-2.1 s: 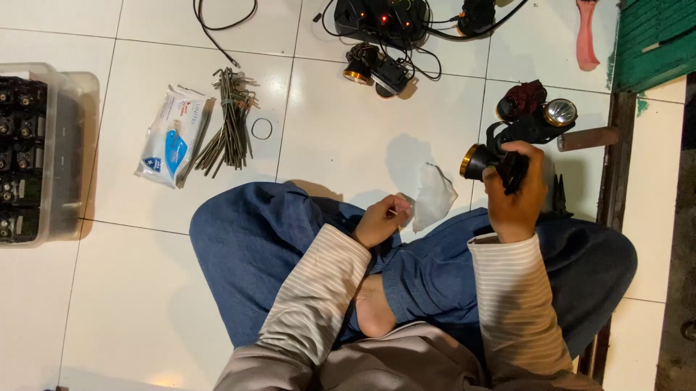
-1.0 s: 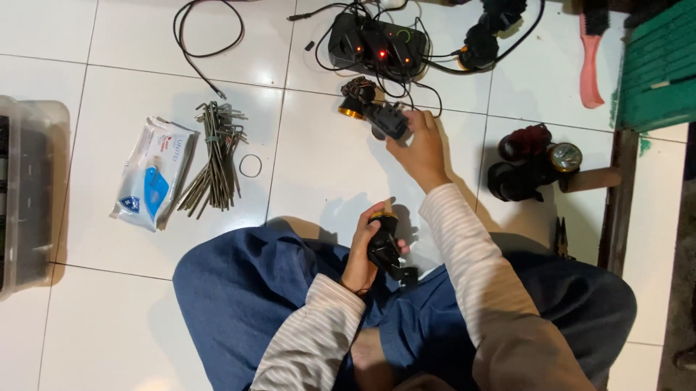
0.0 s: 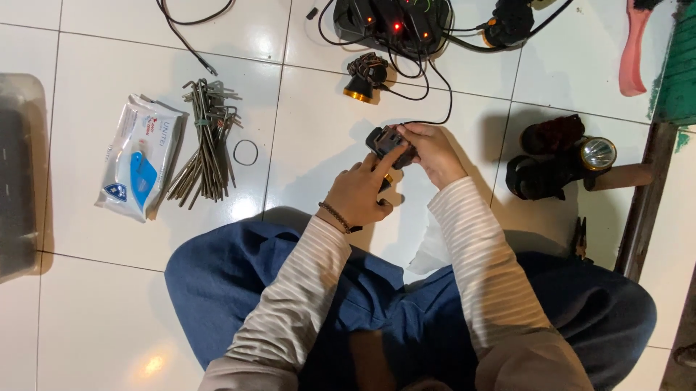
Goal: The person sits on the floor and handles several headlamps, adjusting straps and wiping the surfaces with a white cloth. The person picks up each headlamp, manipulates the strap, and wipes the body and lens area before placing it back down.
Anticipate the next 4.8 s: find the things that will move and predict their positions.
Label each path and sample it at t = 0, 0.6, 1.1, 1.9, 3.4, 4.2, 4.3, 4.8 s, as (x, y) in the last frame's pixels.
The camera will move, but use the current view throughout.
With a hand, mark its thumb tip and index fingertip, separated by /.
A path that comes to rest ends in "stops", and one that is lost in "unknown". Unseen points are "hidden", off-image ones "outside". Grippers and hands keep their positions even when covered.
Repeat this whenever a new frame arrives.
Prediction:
black headlamp with green buttons: (384, 185) (388, 183) (391, 181) (370, 171) (392, 168) (388, 169) (392, 169) (402, 174)
headlamp with gray strap and orange buttons: (389, 144) (386, 143) (385, 137) (359, 124) (351, 121) stops
black charging cable: (449, 96) (462, 97) (465, 95) (461, 98) (459, 103) (462, 104) stops
left hand: (384, 204)/(402, 147) (395, 202)/(400, 147) (398, 195)/(398, 142) (385, 181)/(367, 122) (372, 161)/(390, 150) (376, 164)/(386, 146) (376, 156)/(392, 148) (395, 173)/(404, 161)
right hand: (395, 127)/(392, 131) (397, 122)/(396, 129) (405, 122)/(401, 133) (417, 129)/(412, 135) (434, 173)/(431, 166) (426, 171)/(427, 167) (423, 171)/(424, 166) (424, 166)/(428, 161)

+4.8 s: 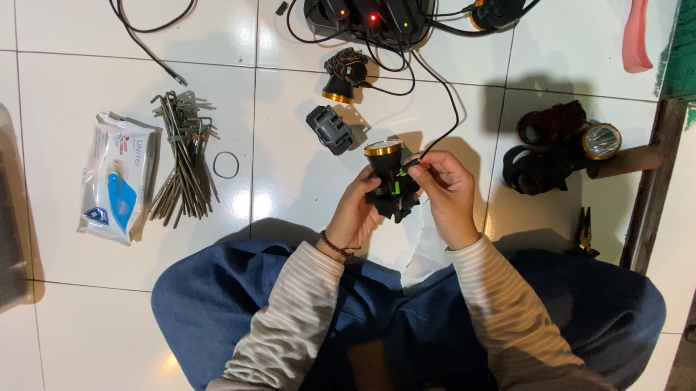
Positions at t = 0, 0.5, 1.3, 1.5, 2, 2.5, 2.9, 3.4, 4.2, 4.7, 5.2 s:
black headlamp with green buttons: (389, 177) (394, 177) (390, 177) (391, 178) (389, 180) (389, 182) (378, 202) (384, 222) stops
headlamp with gray strap and orange buttons: (329, 129) (329, 129) (329, 129) (329, 129) (329, 129) (329, 129) (329, 129) (329, 129) (378, 154) (381, 160) (379, 161)
black charging cable: (451, 100) (448, 100) (438, 105) (441, 102) (437, 103) (445, 98) (444, 96) (440, 94) (467, 98) (459, 97) (453, 101)
left hand: (382, 177)/(391, 161) (385, 176)/(387, 173) (390, 175)/(391, 170) (398, 179)/(393, 166) (396, 176)/(392, 166) (403, 191)/(386, 167) (373, 221)/(373, 190) (375, 210)/(362, 173) (383, 177)/(370, 128) (378, 154)/(368, 142) (386, 158)/(374, 146)
right hand: (413, 167)/(416, 161) (412, 162)/(414, 156) (405, 163)/(399, 159) (416, 160)/(406, 162) (412, 163)/(407, 169) (434, 142)/(425, 149) (441, 136)/(432, 136) (430, 138)/(422, 137) (419, 144)/(415, 143) (407, 150)/(404, 146) (401, 152)/(401, 145)

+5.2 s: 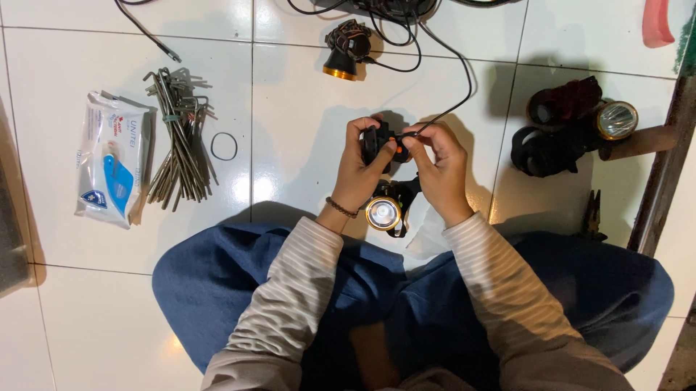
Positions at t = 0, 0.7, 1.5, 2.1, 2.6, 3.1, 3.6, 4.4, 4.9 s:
headlamp with gray strap and orange buttons: (383, 144) (383, 148) (443, 136) (426, 156) (442, 127) (454, 124) (460, 116) stops
headlamp with orange patterned strap: (346, 50) (346, 50) (346, 50) (346, 50) (352, 47) (338, 80) (334, 146) (356, 166) (360, 164)
black charging cable: (469, 76) (461, 79) (494, 55) (466, 60) stops
black charging cable: (418, 62) (418, 62) (418, 62) (418, 62) (418, 62) (418, 62) (418, 62) (415, 103) (417, 101)
left hand: (389, 142)/(377, 129) (396, 144)/(383, 129) (382, 135)/(373, 120) (361, 123)/(356, 105) (356, 78)/(335, 21) (354, 83)/(330, 64) (325, 122)/(329, 133) (386, 187)/(342, 155) (386, 180)/(351, 134)
right hand: (405, 136)/(406, 128) (405, 139)/(411, 138) (436, 141)/(476, 117) (423, 175)/(422, 134) (431, 134)/(437, 98) (438, 125)/(470, 109) (431, 113)/(471, 83) (377, 160)/(375, 149) (381, 154)/(379, 151)

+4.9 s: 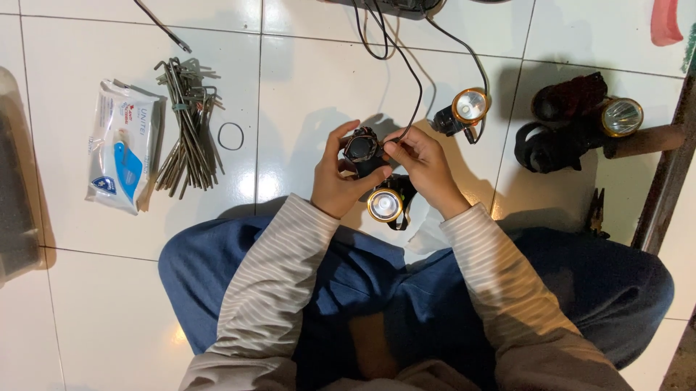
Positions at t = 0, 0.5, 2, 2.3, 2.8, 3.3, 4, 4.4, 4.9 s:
black headlamp with green buttons: (388, 202) (388, 202) (388, 202) (388, 202) (388, 202) (388, 202) (391, 180) (375, 150) (371, 155)
headlamp with orange patterned strap: (363, 152) (362, 149) (368, 147) (369, 146) (366, 146) (313, 105) stops
black charging cable: (419, 83) (419, 81) (425, 77) (427, 78) (438, 71) (433, 69) (438, 66) (426, 66) (413, 68)
left hand: (389, 169)/(355, 123) (388, 164)/(366, 127) (396, 162)/(365, 120) (395, 160)/(367, 122) (391, 158)/(366, 121) (335, 119)/(317, 101) (397, 199)/(391, 157) (388, 165)/(368, 132) (386, 166)/(364, 142)
right hand: (384, 143)/(382, 141) (386, 142)/(384, 137) (388, 137)/(388, 131) (391, 133)/(391, 132) (415, 117)/(413, 129) (412, 119)/(413, 135) (416, 120)/(417, 132) (396, 135)/(398, 132) (383, 147)/(388, 145)

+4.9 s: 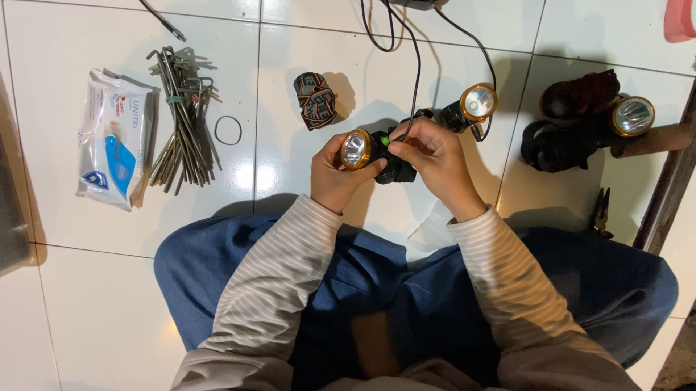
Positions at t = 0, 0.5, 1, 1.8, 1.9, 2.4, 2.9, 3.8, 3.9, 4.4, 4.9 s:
black headlamp with green buttons: (373, 151) (371, 150) (369, 157) (367, 159) (369, 159) (370, 156) (391, 172) (398, 220) stops
headlamp with orange patterned strap: (315, 100) (315, 100) (315, 100) (315, 100) (315, 100) (315, 100) (315, 100) (319, 99) (325, 101) (370, 140) (368, 141)
black charging cable: (419, 61) (418, 60) (417, 61) (415, 65) (415, 64) (420, 62) (435, 54) (433, 60) (433, 58) (429, 64) (408, 69)
left hand: (389, 163)/(366, 137) (389, 160)/(367, 140) (387, 160)/(366, 147) (374, 150)/(369, 148) (379, 151)/(372, 149) (378, 147)/(373, 145) (417, 178)/(396, 152) (345, 116)/(310, 65) (339, 121)/(323, 72) (381, 164)/(372, 108) (378, 160)/(369, 113)
right hand: (386, 144)/(392, 142) (384, 143)/(389, 142) (383, 142)/(387, 146) (380, 148)/(378, 141) (383, 149)/(381, 140) (389, 136)/(383, 141) (411, 118)/(403, 122) (411, 122)/(416, 126) (413, 121)/(415, 124) (399, 128)/(399, 120) (388, 138)/(389, 130)

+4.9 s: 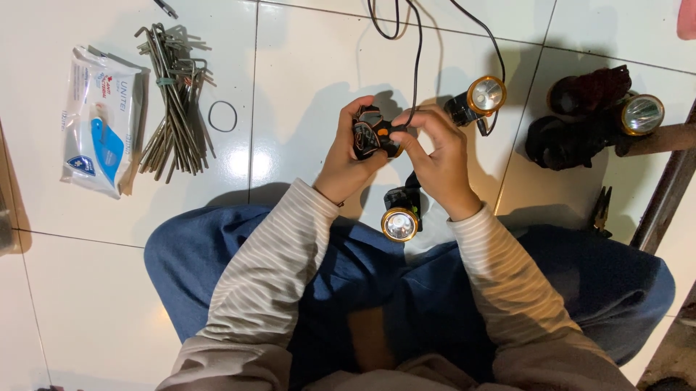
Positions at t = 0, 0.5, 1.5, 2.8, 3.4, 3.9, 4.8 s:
black headlamp with green buttons: (401, 215) (401, 215) (401, 215) (380, 266) (379, 294) (346, 296) (322, 297)
headlamp with orange patterned strap: (373, 133) (373, 132) (327, 61) (296, 71) stops
black charging cable: (419, 56) (426, 55) (392, 60) stops
left hand: (381, 152)/(374, 103) (385, 149)/(372, 100) (330, 88)/(326, 32) (366, 253)/(373, 251) (386, 306)/(366, 263) (356, 279)/(331, 246) (345, 296)/(310, 285)
right hand: (393, 129)/(395, 121) (390, 130)/(394, 122) (388, 133)/(390, 111) (400, 307)/(403, 271) (436, 333)/(427, 321) outside (461, 380)/(473, 334)

